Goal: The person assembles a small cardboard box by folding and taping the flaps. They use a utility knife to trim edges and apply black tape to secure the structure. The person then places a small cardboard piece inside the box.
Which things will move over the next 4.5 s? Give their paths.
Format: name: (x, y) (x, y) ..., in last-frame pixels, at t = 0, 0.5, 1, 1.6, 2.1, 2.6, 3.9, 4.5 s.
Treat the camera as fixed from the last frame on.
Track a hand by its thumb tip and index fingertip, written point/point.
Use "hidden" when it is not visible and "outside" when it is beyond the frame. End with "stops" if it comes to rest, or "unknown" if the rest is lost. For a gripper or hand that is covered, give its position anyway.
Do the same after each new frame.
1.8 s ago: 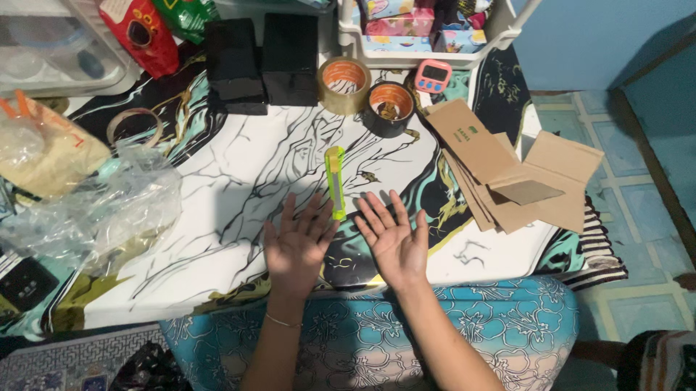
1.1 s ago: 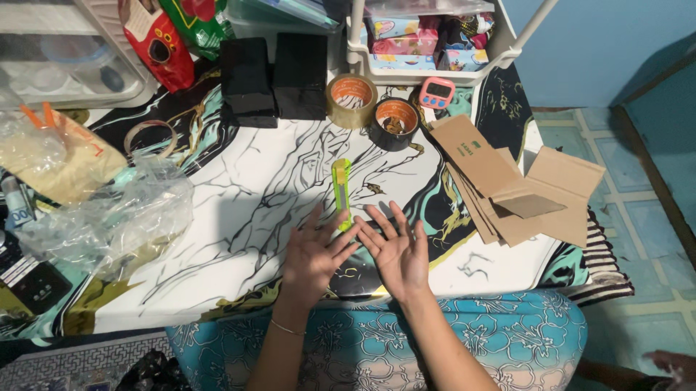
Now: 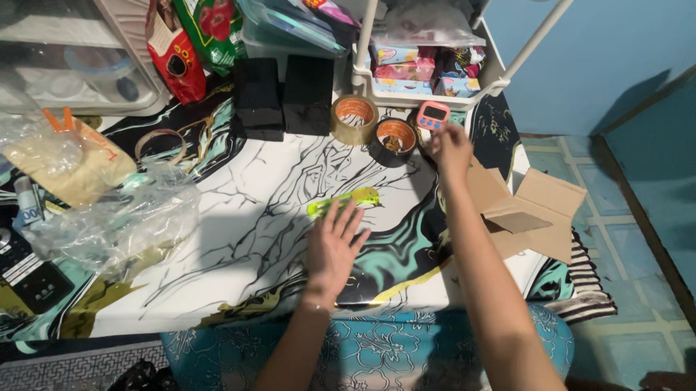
neon yellow-green utility knife: (343, 202) (343, 201) (343, 201) (343, 202) (316, 193) stops
flat cardboard rectangle with green print: (486, 187) (486, 187) (486, 187) (449, 186) (384, 226) (346, 238) (365, 259) (346, 246)
cardboard piece with bent flap: (518, 217) (518, 217) (518, 217) (518, 217) (518, 217) (518, 217) (518, 217) (451, 199)
left hand: (316, 216)/(338, 198) (322, 231)/(337, 201) (318, 227)/(337, 207) (387, 247)/(377, 209) (378, 260)/(367, 221) (369, 272)/(343, 228) (357, 267)/(361, 257) (341, 246)/(330, 223)
right hand: (440, 125)/(439, 126) (435, 127)/(441, 112) (435, 129)/(446, 109) (424, 225)/(435, 195) (390, 269)/(394, 234) (388, 271)/(399, 234) (386, 263)/(380, 250) (432, 233)/(461, 191)

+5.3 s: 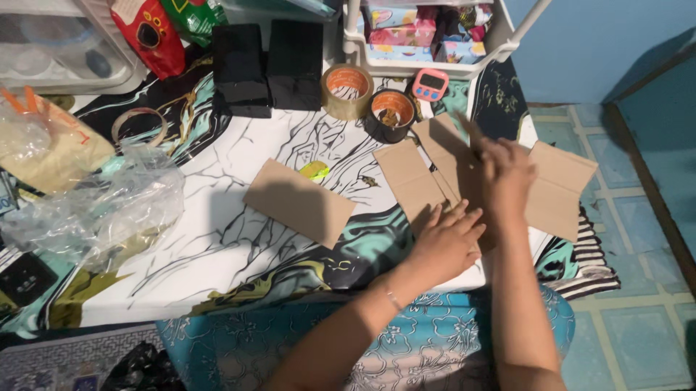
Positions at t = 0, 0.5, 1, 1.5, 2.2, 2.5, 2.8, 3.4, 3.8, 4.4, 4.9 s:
long creased cardboard strip: (420, 198) (363, 205) (343, 207) (347, 212) (329, 236) (331, 246) (344, 227) (343, 218) (343, 217) (346, 220) (340, 220)
cardboard piece with bent flap: (465, 152) (446, 164) (439, 169) stops
long plain cardboard strip: (444, 163) (423, 199) (408, 199) stops
plain cardboard strip: (442, 185) (402, 214) (394, 218) stops
left hand: (476, 256)/(477, 228) (385, 259)/(382, 230) (349, 284)/(343, 246) (331, 260)/(337, 251) (271, 226)/(299, 214) (293, 254)/(327, 211) (294, 235)/(328, 225) (333, 234)/(344, 205) (321, 232)/(334, 207) (309, 208)/(324, 221) (291, 208)/(304, 212)
right hand: (486, 155)/(486, 140) (421, 223)/(439, 202) (377, 276)/(372, 237) (382, 269)/(370, 250) (367, 225)/(395, 181) (361, 234)/(391, 175) (378, 225)/(426, 195) (375, 245)/(388, 224) (380, 247)/(386, 213) (380, 247)/(384, 211) (382, 246)/(394, 211)

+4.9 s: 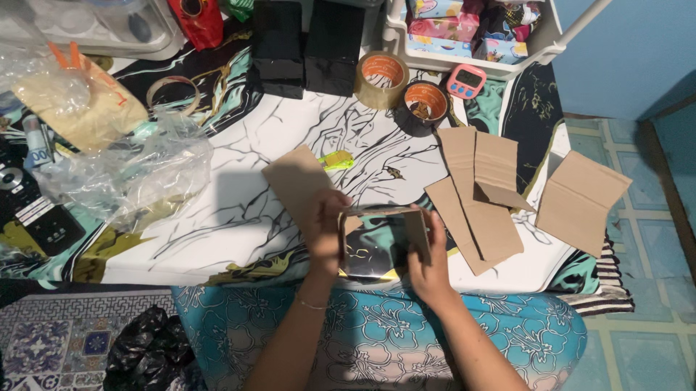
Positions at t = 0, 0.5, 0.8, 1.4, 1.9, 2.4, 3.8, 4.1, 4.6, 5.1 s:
long creased cardboard strip: (383, 214) (395, 222) (395, 222) (400, 222) (400, 222) (407, 222) (420, 208) (433, 226) (431, 203) (423, 193)
left hand: (332, 198)/(343, 204) (359, 288)/(363, 215) (366, 281)/(362, 218) (349, 270)/(372, 216) (342, 253)/(370, 218) (369, 258)/(369, 225) (390, 247)/(380, 252) (388, 247)/(377, 235) (388, 244)/(385, 240) (387, 241)/(371, 247)
right hand: (415, 246)/(434, 212) (423, 251)/(437, 222) (411, 259)/(431, 217) (408, 250)/(444, 214) (408, 253)/(441, 212) (413, 252)/(457, 219) (413, 249)/(410, 240) (426, 245)/(422, 246) (420, 245)/(414, 243) (419, 245)/(416, 248)

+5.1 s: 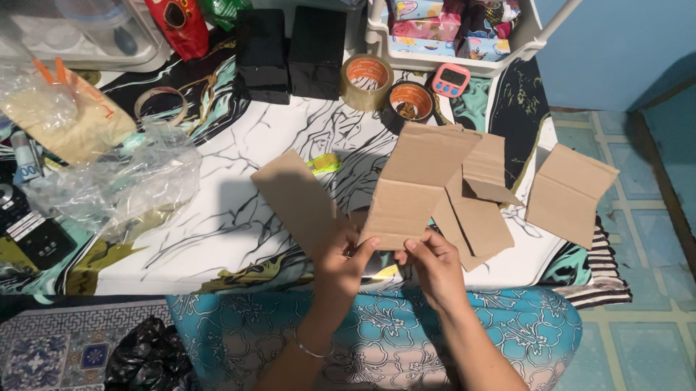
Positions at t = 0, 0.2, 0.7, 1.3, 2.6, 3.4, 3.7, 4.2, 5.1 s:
long creased cardboard strip: (411, 190) (424, 202) (422, 261) (411, 264) (388, 248) (384, 244) (384, 243) (386, 249) (386, 240)
left hand: (378, 240)/(362, 247) (378, 242)/(365, 238) (380, 265)/(367, 246) (409, 297)/(373, 220) (384, 278)/(375, 218) (380, 264)/(369, 218) (385, 262)/(371, 217) (389, 270)/(378, 227) (389, 281)/(375, 215)
right hand: (411, 243)/(408, 245) (415, 243)/(411, 241) (459, 276)/(445, 263) (446, 258)/(439, 236) (424, 266)/(418, 255) (417, 268)/(409, 252) (404, 265)/(405, 250) (402, 272)/(407, 256) (398, 267)/(407, 214)

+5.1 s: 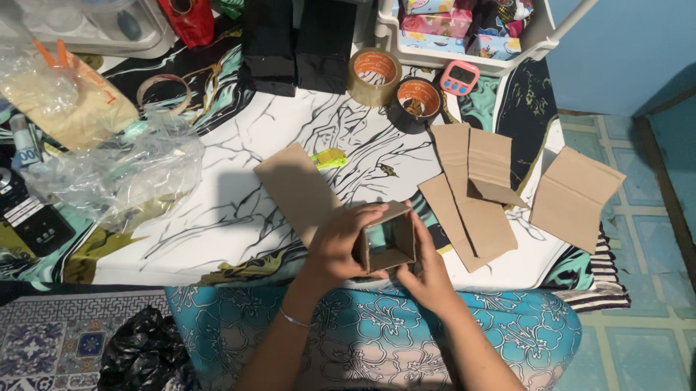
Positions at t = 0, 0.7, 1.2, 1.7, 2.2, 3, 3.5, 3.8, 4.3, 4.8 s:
long creased cardboard strip: (388, 239) (382, 241) (382, 245) (383, 248) (382, 242) (390, 254) (396, 230) (399, 236) (402, 248) (401, 256)
left hand: (390, 280)/(379, 213) (385, 271)/(371, 216) (386, 279)/(371, 221) (387, 281)/(370, 225) (387, 278)/(369, 217) (383, 248)/(381, 214) (385, 239)/(372, 203) (398, 260)/(379, 200) (403, 282)/(389, 216) (405, 294)/(387, 226)
right hand: (399, 265)/(410, 212) (402, 262)/(405, 222) (400, 266)/(405, 226) (399, 268)/(407, 230) (402, 270)/(409, 224) (414, 253)/(413, 227) (432, 264)/(405, 226) (431, 262)/(425, 211) (429, 279)/(412, 226) (422, 284)/(409, 230)

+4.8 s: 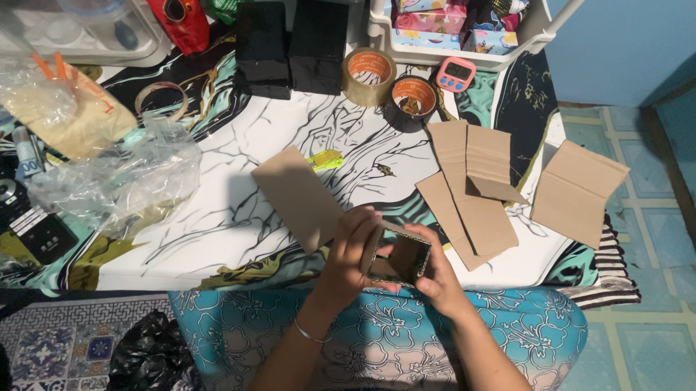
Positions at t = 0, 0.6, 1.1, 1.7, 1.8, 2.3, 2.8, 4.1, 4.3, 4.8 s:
long creased cardboard strip: (397, 255) (401, 262) (405, 266) (401, 266) (401, 267) (407, 268) (406, 270) (402, 258) (399, 252) (389, 249)
left hand: (401, 293)/(382, 225) (404, 302)/(387, 226) (411, 305)/(392, 236) (412, 300)/(385, 231) (408, 304)/(383, 231) (412, 307)/(389, 230) (420, 303)/(387, 236) (402, 287)/(377, 226) (389, 264)/(373, 223) (392, 283)/(360, 224)
right hand: (418, 283)/(406, 229) (408, 292)/(413, 233) (405, 272)/(419, 231) (412, 294)/(414, 238) (420, 296)/(413, 240) (430, 282)/(418, 235) (427, 284)/(416, 236) (427, 281)/(427, 256) (425, 276)/(426, 262) (417, 276)/(418, 267)

